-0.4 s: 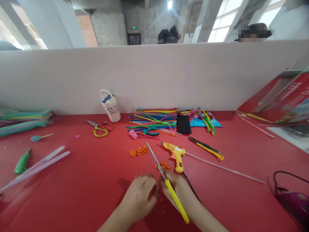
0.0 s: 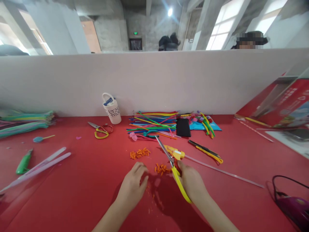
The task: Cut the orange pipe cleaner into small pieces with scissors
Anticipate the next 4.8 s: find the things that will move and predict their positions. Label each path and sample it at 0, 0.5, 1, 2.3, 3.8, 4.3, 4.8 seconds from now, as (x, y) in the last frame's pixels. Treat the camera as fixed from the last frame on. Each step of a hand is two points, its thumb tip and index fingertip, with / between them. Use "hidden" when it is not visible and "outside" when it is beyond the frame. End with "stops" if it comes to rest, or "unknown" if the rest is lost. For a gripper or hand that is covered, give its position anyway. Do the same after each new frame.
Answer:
large scissors with yellow and red handles: (173, 168) (173, 170) (173, 173) (166, 185) (164, 190) stops
left hand: (146, 176)/(150, 176) (131, 163)/(136, 163) (142, 156)/(141, 151) (140, 166)/(140, 171) (139, 166)/(140, 169) stops

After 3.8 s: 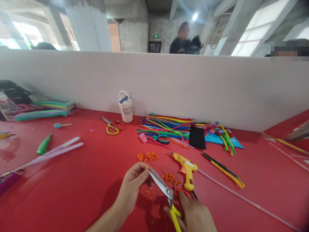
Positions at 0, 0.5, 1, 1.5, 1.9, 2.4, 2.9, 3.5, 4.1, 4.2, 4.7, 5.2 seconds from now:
large scissors with yellow and red handles: (171, 202) (171, 202) (171, 202) (171, 202) (171, 201) (172, 201) (177, 197) (181, 194) (175, 198) (172, 198) (172, 201) (171, 201)
short orange pipe cleaner piece: (147, 168) (146, 168) (146, 167) (146, 167) (146, 167) (145, 167) (150, 169) (168, 204) (155, 176) (151, 171) (149, 169) (148, 168)
left hand: (149, 171)/(149, 173) (148, 170)/(149, 173) (148, 171)/(148, 173) (148, 172)/(148, 172) (148, 171)/(148, 173) (148, 170)/(147, 171) (150, 172)/(149, 174) (168, 203)/(168, 207) (158, 179)/(156, 182) (155, 175)/(153, 179) (151, 174)/(151, 176) (150, 173)/(149, 176)
right hand: (168, 207)/(176, 203) (169, 206)/(176, 200) (168, 206)/(177, 200) (168, 207)/(177, 202) (170, 206)/(177, 204) (171, 205)/(179, 206) (172, 197)/(177, 201) (168, 197)/(171, 202) (168, 204)/(179, 203) stops

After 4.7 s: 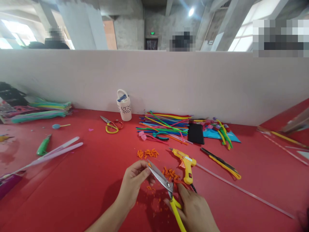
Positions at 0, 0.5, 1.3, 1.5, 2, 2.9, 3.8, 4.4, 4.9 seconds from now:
large scissors with yellow and red handles: (172, 195) (171, 194) (172, 194) (173, 193) (176, 191) (180, 187) (172, 194) stops
short orange pipe cleaner piece: (149, 165) (148, 164) (147, 165) (147, 165) (148, 165) (168, 194) (148, 165) stops
left hand: (151, 169)/(151, 171) (150, 168)/(150, 171) (149, 168)/(150, 171) (149, 168)/(150, 171) (151, 169)/(149, 171) (167, 197)/(167, 197) (149, 167)/(149, 168) stops
right hand: (168, 198)/(176, 197) (169, 198)/(177, 197) (169, 197)/(178, 197) (171, 197)/(180, 199) (170, 192)/(177, 197) (169, 189)/(174, 194) (168, 196)/(176, 195) stops

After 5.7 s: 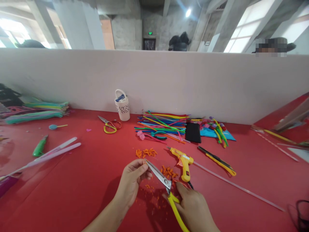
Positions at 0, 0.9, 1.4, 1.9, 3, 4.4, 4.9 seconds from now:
large scissors with yellow and red handles: (169, 191) (181, 185) (174, 190) (175, 189) (169, 194) (175, 185) (179, 186)
short orange pipe cleaner piece: (145, 162) (166, 192) (165, 190) (153, 169) (145, 164) (164, 189) (165, 189)
left hand: (147, 164)/(147, 167) (166, 193)/(167, 194) (162, 193)/(168, 195) (155, 172)/(153, 174) (148, 167)/(148, 169) (159, 193)/(164, 198) (166, 191)/(165, 195)
right hand: (166, 192)/(177, 198) (169, 186)/(170, 193) (170, 191)/(174, 193) (170, 192)/(177, 192) (172, 195)/(174, 194) (166, 189)/(170, 192) (166, 186)/(167, 190)

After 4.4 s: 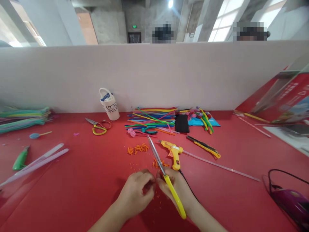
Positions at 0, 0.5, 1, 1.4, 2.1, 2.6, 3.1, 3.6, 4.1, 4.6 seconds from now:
large scissors with yellow and red handles: (166, 176) (169, 176) (166, 181) (172, 174) (175, 166) (178, 162) (175, 165) (171, 173) (165, 180) (166, 178)
short orange pipe cleaner piece: hidden hidden hidden hidden hidden hidden hidden (148, 168) (157, 181) (141, 164)
left hand: (150, 186)/(155, 190) (157, 183)/(156, 187) (154, 186)/(155, 189) (154, 178)/(156, 187) (147, 168)/(147, 183) (130, 158)/(133, 162) (137, 152)/(137, 152) (150, 168)/(149, 170) (157, 184)/(158, 185) (142, 166)/(141, 169)
right hand: (157, 181)/(161, 183) (156, 179)/(158, 182) (159, 183)/(161, 184) (160, 178)/(163, 182) (169, 168)/(172, 170) (177, 165)/(179, 167) (180, 168)/(178, 168) (170, 176)/(172, 179) (162, 183)/(165, 185) (163, 183)/(170, 179)

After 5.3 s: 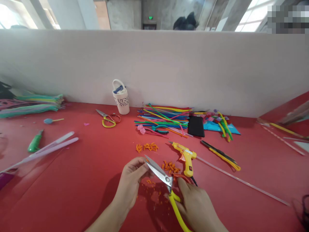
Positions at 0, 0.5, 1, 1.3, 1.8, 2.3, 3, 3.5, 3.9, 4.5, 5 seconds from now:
large scissors with yellow and red handles: (171, 188) (170, 187) (171, 188) (171, 188) (170, 188) (171, 188) (174, 183) (181, 181) (176, 182) (171, 189) (171, 190)
short orange pipe cleaner piece: (146, 160) (146, 160) (146, 161) (147, 160) (145, 160) (145, 160) (155, 168) (170, 191) (157, 172) (146, 160) (145, 161)
left hand: (148, 164)/(148, 168) (148, 164)/(147, 168) (148, 163)/(147, 166) (148, 163)/(148, 166) (147, 164)/(147, 167) (148, 163)/(147, 167) (156, 170)/(156, 173) (172, 191)/(172, 195) (160, 175)/(159, 178) (148, 164)/(147, 168) (148, 165)/(147, 169)
right hand: (170, 192)/(178, 191) (172, 192)/(177, 191) (171, 193)/(178, 193) (172, 192)/(178, 191) (173, 193)/(178, 192) (170, 191)/(178, 193) (169, 186)/(180, 193) (171, 186)/(174, 191) (169, 188)/(180, 193) (166, 195)/(174, 191) (167, 195)/(176, 194)

